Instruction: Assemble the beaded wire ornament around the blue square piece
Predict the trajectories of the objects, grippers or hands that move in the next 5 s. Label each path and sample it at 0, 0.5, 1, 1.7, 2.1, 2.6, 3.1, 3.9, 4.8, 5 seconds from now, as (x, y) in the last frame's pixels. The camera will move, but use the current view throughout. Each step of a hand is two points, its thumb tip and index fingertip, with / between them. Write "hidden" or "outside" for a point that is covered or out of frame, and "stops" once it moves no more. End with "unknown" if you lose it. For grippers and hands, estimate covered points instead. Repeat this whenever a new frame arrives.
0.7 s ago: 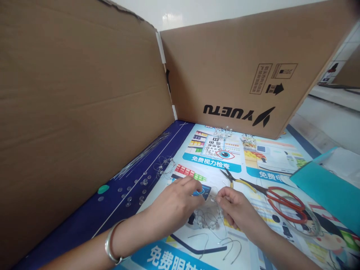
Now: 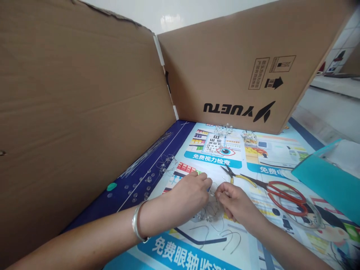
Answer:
left hand: (197, 195)/(198, 203) (198, 194)/(197, 203) (196, 194)/(202, 197) (196, 196)/(199, 198) (197, 199)/(201, 201) (197, 203)/(204, 205) unknown

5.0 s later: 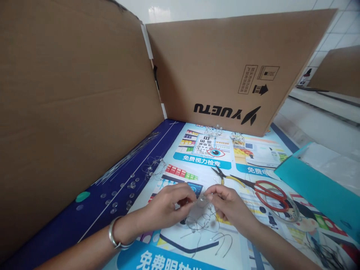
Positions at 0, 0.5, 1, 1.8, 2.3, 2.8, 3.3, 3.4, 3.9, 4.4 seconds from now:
left hand: (190, 204)/(194, 204) (190, 204)/(193, 206) (188, 202)/(194, 202) (189, 198)/(192, 199) (189, 206)/(196, 210) (191, 212)/(200, 215) (193, 198)/(193, 201) (192, 196)/(193, 200) (192, 211)/(195, 198) (191, 207)/(196, 200)
right hand: (209, 194)/(207, 197) (214, 190)/(209, 193) (210, 195)/(208, 196) (209, 194)/(209, 198) (208, 199)/(209, 192) (209, 205)/(201, 205) (210, 205)/(202, 207) (211, 205)/(202, 208) (208, 206)/(201, 205) (204, 209)/(202, 202)

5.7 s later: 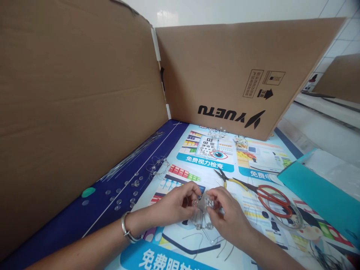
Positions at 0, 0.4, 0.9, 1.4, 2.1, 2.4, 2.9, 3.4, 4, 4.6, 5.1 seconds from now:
beaded wire ornament: (203, 212) (203, 211) (202, 210) (202, 209) (202, 209) (201, 209) (202, 210) (201, 210) (201, 208) (203, 202) (202, 200)
left hand: (197, 211)/(200, 198) (196, 209)/(200, 198) (195, 205)/(199, 198) (197, 206)/(199, 196) (195, 204)/(199, 196) (193, 202)/(198, 196) (197, 202)/(198, 196) (199, 199)/(199, 193) (198, 197)/(198, 191) (195, 189)/(194, 185) (195, 187)/(193, 185)
right hand: (213, 209)/(208, 196) (214, 208)/(207, 194) (212, 208)/(206, 195) (213, 208)/(210, 188) (213, 207)/(209, 189) (212, 209)/(208, 189) (213, 205)/(209, 187) (213, 204)/(210, 186) (214, 205)/(210, 186) (218, 197)/(216, 184) (219, 195)/(216, 189)

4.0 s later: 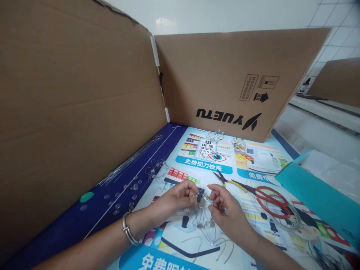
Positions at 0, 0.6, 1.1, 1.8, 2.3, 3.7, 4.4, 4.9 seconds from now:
beaded wire ornament: (200, 210) (202, 204) (201, 202) (201, 206) (200, 206) (201, 211) stops
left hand: (197, 199)/(197, 193) (194, 191)/(193, 187) (194, 189)/(192, 187) (198, 197)/(195, 194) (197, 199)/(196, 194) (195, 200)/(195, 195) (193, 198)/(194, 194) (194, 202)/(195, 198)
right hand: (213, 207)/(209, 188) (217, 199)/(215, 185) (218, 197)/(215, 190) (214, 203)/(204, 198) (214, 205)/(203, 199) (208, 206)/(205, 210) (205, 212)/(206, 216) (206, 210)/(206, 216)

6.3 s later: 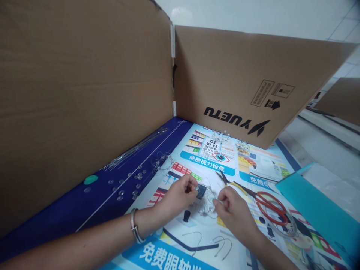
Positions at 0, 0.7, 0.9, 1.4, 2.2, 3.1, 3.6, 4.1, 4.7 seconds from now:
beaded wire ornament: (206, 202) (211, 199) (212, 197) (215, 196) (215, 196) (211, 204) (212, 203) (216, 202) (217, 203)
left hand: (198, 192)/(197, 188) (198, 194)/(200, 187) (199, 194)/(202, 187) (206, 188)/(207, 187) (202, 189)/(203, 188) (201, 195)/(201, 192) (202, 196)/(202, 193) (206, 195)/(204, 193) (207, 197)/(205, 194)
right hand: (217, 202)/(220, 203) (221, 199)/(217, 198) (223, 196)/(218, 193) (227, 201)/(223, 190) (231, 196)/(225, 193) (226, 201)/(223, 197) (228, 200)/(224, 198) (235, 195)/(230, 195) (234, 197)/(230, 198)

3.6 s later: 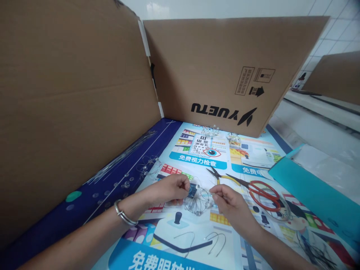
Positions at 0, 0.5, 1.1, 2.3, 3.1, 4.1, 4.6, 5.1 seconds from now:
beaded wire ornament: (199, 200) (201, 199) (201, 200) (201, 204) (202, 186) (199, 204) stops
left hand: (189, 194)/(188, 192) (190, 194)/(188, 191) (190, 196)/(188, 192) (191, 200)/(190, 195) (187, 187)/(192, 191) (194, 203)/(195, 199) (187, 197)/(191, 197) (187, 199)/(185, 198)
right hand: (215, 195)/(212, 194) (221, 188)/(216, 189) (219, 191)/(216, 192) (214, 196)/(216, 203) (217, 197)/(212, 199) (207, 206)/(198, 189) (210, 204)/(200, 196) (211, 202)/(204, 196)

